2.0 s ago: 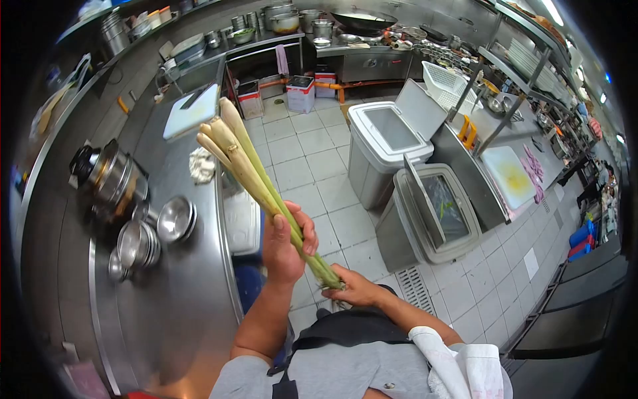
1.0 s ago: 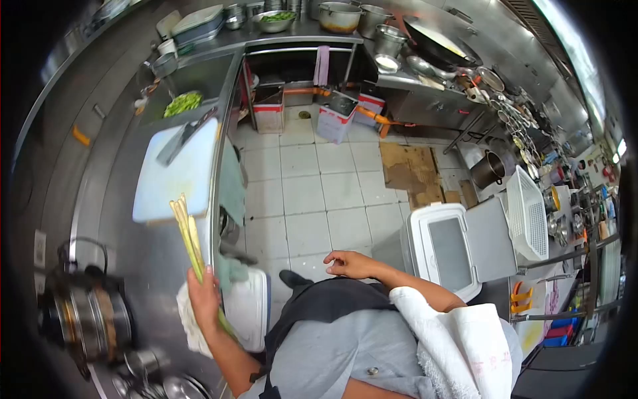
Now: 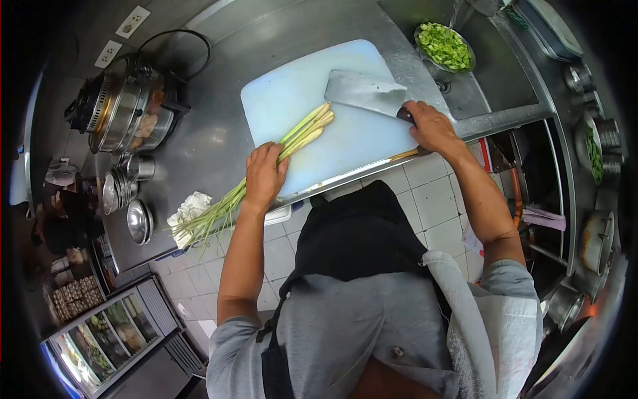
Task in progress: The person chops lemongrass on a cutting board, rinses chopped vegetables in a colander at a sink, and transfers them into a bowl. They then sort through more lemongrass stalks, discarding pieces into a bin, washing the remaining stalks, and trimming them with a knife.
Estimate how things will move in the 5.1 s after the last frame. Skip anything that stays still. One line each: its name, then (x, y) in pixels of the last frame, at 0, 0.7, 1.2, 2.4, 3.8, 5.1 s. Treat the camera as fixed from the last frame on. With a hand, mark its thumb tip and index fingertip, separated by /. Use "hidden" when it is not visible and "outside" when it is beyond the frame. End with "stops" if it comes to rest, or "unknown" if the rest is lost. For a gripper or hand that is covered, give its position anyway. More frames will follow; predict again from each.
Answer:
bunch of lemongrass stalks: (257, 178) (268, 171) (265, 173) (263, 176) (258, 189) (241, 168)
cleaver with dark handle: (379, 98) (332, 114) (340, 105) (322, 107) (312, 100) (376, 82)
left hand: (286, 161)/(282, 146) (295, 148)/(292, 139) (316, 131)/(313, 119) (313, 123)/(312, 116) (313, 126)/(310, 118) (339, 114)/(327, 94)
right hand: (414, 129)/(406, 107) (357, 152)/(356, 131) (360, 136)/(364, 124) (341, 135)/(343, 120) (323, 124)/(327, 116) (391, 121)/(392, 107)

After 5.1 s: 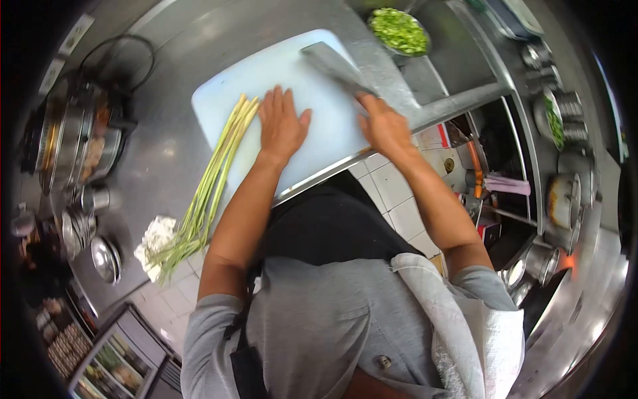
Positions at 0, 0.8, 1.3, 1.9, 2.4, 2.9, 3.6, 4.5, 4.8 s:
left hand: (303, 111)/(290, 91) (306, 123)/(303, 120) (348, 221)/(344, 218) (297, 314)/(300, 311) (298, 337)/(300, 332) (299, 326)/(300, 320) (294, 230)/(285, 223) (412, 37)/(394, 13) (437, 37)/(424, 16)
right hand: (363, 114)/(363, 100) (349, 189)/(345, 194) (329, 210)/(322, 217) (316, 286)/(321, 286) outside/(249, 398) (303, 294)/(292, 286) (417, 225)/(417, 227) (481, 92)/(480, 82) (470, 37)/(468, 26)

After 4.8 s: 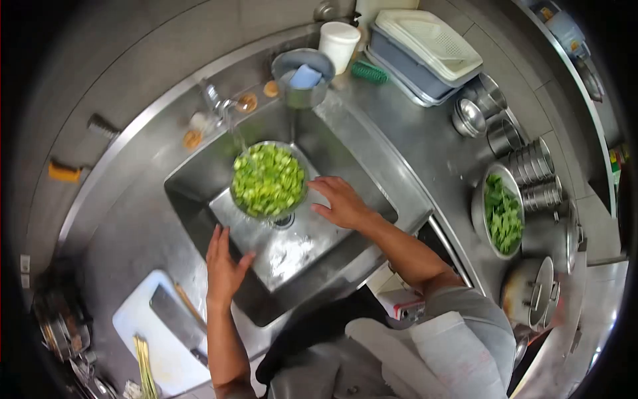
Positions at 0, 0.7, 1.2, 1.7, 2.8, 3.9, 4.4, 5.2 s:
large white plastic colander basket: (429, 43) (438, 45) (469, 30) (487, 45) (522, 66) (565, 54) (505, 109) (251, 215)
left hand: (249, 254)/(226, 229) (408, 142)/(415, 128) (314, 260)/(306, 247) (320, 281)/(313, 269) (323, 290)/(318, 276) (313, 293)/(307, 281) (298, 252)/(292, 241) (291, 279)/(260, 270)
right hand: (315, 205)/(311, 183) (432, 56)/(439, 56) (507, 30)/(508, 35) (535, 93)/(526, 83) (572, 137)/(565, 130) (600, 127)/(595, 122) (576, 199)/(573, 181) (284, 217)/(282, 211)

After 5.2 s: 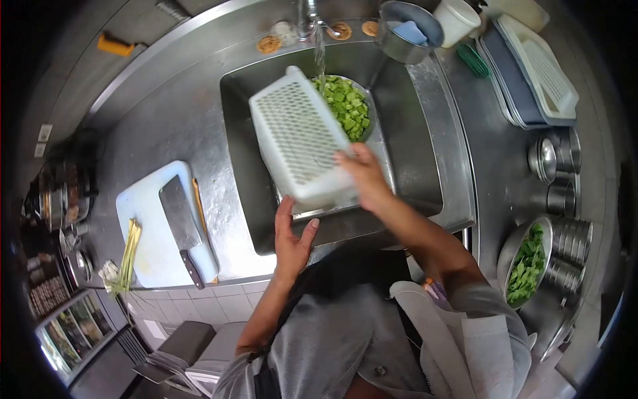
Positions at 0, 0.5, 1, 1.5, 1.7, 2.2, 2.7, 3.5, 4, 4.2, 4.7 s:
large white plastic colander basket: (301, 140) (281, 129) stops
wide-rimmed steel pot: (344, 110) (331, 115) (330, 118) (346, 136) (352, 144) (354, 158) (360, 166) (413, 137) (331, 106) (341, 109) (375, 111)
chopped green vegetables and eggplant slices: (344, 107) (344, 107) (329, 115) (345, 131) (351, 140) (352, 154) (342, 153) (318, 157) stops
left hand: (313, 221)/(286, 198) (341, 176)/(325, 159) (300, 136)/(304, 140) (309, 147)/(313, 153) (306, 149)/(311, 158) (293, 160)/(302, 168) (311, 181)/(316, 187) (353, 178)/(353, 182) (250, 97)/(255, 105) (262, 108)/(271, 115) (344, 136)/(355, 136)
right hand: (336, 156)/(335, 149) (364, 107)/(368, 103) (350, 78)/(356, 87) (380, 96)/(388, 111) (397, 108)/(401, 125) (402, 128)/(407, 142) (381, 124)/(386, 127) (336, 68)/(348, 70) (365, 123)/(378, 122) (382, 100)/(394, 104) (283, 155)/(286, 145)

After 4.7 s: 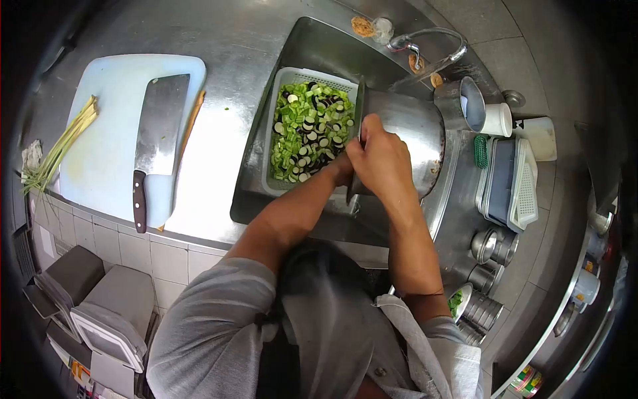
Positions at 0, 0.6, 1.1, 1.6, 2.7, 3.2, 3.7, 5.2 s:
wide-rimmed steel pot: (397, 143) (461, 218) (476, 242) stops
chopped green vegetables and eggplant slices: (311, 132) (311, 132) (311, 132) (314, 132) (327, 136) (317, 129) (313, 134) (310, 144)
left hand: (375, 150)/(378, 154) (420, 82)/(418, 91) (379, 109)/(373, 106) (292, 136)/(284, 133) (281, 131)/(279, 129) stops
right hand: (355, 140)/(367, 135) (488, 277)/(486, 284) (449, 250)/(446, 242) (301, 120)/(303, 98) (310, 143)/(309, 129) (313, 149)/(320, 128) (307, 92)/(307, 91) (313, 171)/(305, 160)

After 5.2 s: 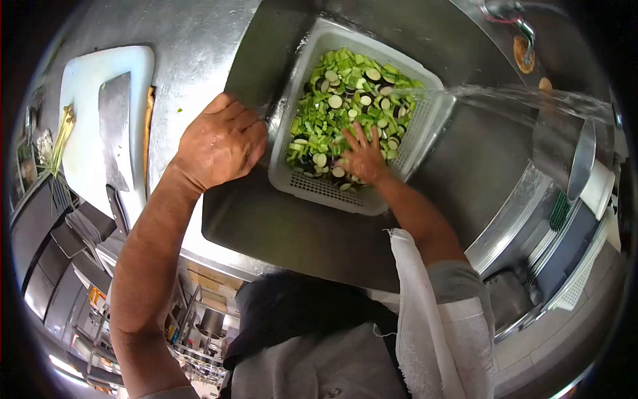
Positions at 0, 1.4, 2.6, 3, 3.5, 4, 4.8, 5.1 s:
large white plastic colander basket: (356, 118) (356, 118) (356, 118) (356, 118) (356, 118) (356, 118) (364, 120) (371, 130)
wide-rimmed steel pot: (508, 297) (508, 297) (498, 315) (475, 297) (368, 170) (478, 242) (474, 313) (474, 313)
chopped green vegetables and eggplant slices: (351, 118) (366, 120) (366, 120) (366, 120) (366, 120) (366, 120) (366, 118) (371, 127)
left hand: (256, 138)/(255, 132) (252, 141)/(255, 134) (271, 149)/(266, 140) (267, 156)/(269, 141) (219, 121)/(252, 104) (280, 134)/(288, 107) (308, 155)/(299, 137) (319, 164)/(315, 155)
right hand: (343, 159)/(335, 142) (496, 58)/(488, 55) (479, 336)/(491, 341) (433, 367)/(446, 367) (416, 294)/(422, 274) (466, 388)/(474, 374) (451, 241)/(472, 226) (415, 175)/(430, 170)

